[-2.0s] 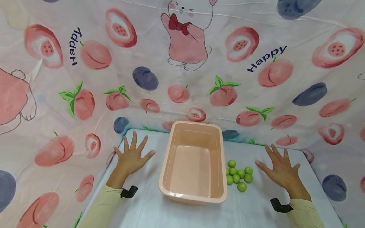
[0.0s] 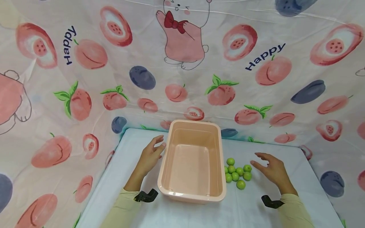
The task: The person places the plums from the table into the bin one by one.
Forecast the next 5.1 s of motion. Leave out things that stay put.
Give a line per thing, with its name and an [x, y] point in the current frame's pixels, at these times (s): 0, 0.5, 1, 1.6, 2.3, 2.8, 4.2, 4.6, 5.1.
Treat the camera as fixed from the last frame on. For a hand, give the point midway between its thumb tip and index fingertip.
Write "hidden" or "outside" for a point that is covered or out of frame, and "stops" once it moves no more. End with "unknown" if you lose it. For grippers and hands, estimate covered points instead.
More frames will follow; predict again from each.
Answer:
green plum: [248, 168] [248, 168] [248, 168] [248, 168] [247, 169] [247, 169] [245, 163] [244, 159] [240, 153]
right hand: [253, 158] [251, 162] [249, 165] [248, 167] [248, 167] [248, 167] [246, 161] [245, 157] [242, 151]

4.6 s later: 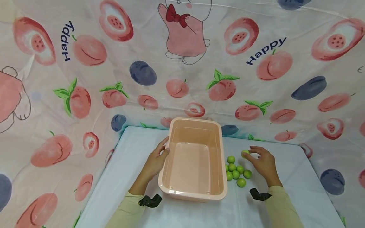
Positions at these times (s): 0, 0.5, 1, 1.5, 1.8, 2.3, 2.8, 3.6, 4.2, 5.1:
green plum: [245, 154] [242, 148] [238, 142] [234, 137] [232, 135] [227, 133] [221, 129] [209, 123] [193, 117] [185, 118]
right hand: [246, 152] [243, 146] [239, 140] [235, 136] [232, 134] [227, 132] [220, 130] [208, 124] [193, 118] [184, 119]

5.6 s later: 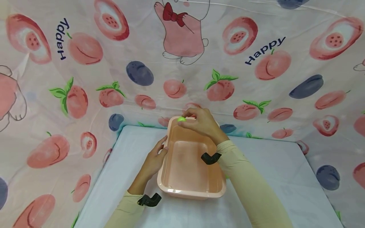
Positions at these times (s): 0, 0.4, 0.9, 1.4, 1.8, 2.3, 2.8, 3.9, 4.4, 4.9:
green plum: [181, 121] [181, 121] [181, 121] [181, 129] [179, 154] stops
right hand: [181, 122] [181, 122] [181, 122] [182, 121] [186, 120] [205, 116] [229, 118] [248, 148] [248, 158] [247, 165]

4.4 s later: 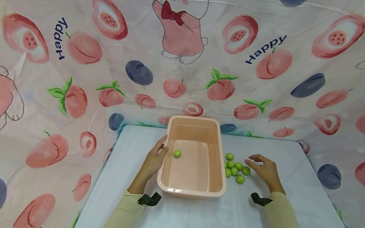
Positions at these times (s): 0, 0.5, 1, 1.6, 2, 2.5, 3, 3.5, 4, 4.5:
green plum: [246, 170] [246, 170] [246, 170] [246, 171] [246, 170] [247, 167] [245, 153] [239, 141] [233, 134] [229, 128]
right hand: [248, 158] [247, 164] [246, 167] [246, 168] [246, 168] [247, 163] [246, 149] [240, 139] [234, 131] [229, 126]

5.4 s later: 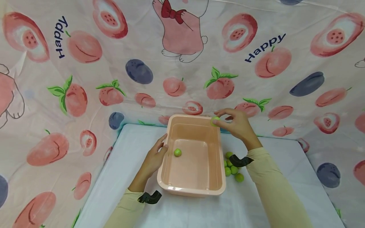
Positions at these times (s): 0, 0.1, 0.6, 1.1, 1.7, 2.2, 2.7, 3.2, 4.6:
green plum: [216, 121] [214, 120] [204, 119] [197, 119] [192, 121] [191, 121] [190, 121] [174, 163] [174, 163]
right hand: [215, 120] [213, 120] [203, 118] [196, 119] [192, 121] [191, 121] [190, 121] [190, 121] [228, 122]

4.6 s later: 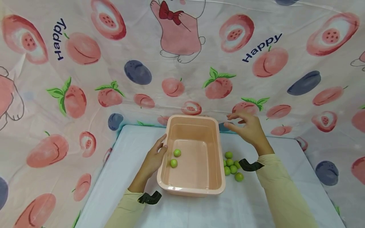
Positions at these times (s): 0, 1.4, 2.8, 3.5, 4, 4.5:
green plum: [237, 165] [237, 165] [237, 165] [238, 165] [239, 163] [241, 157]
right hand: [226, 122] [242, 149] [239, 161] [239, 161] [241, 158] [242, 153]

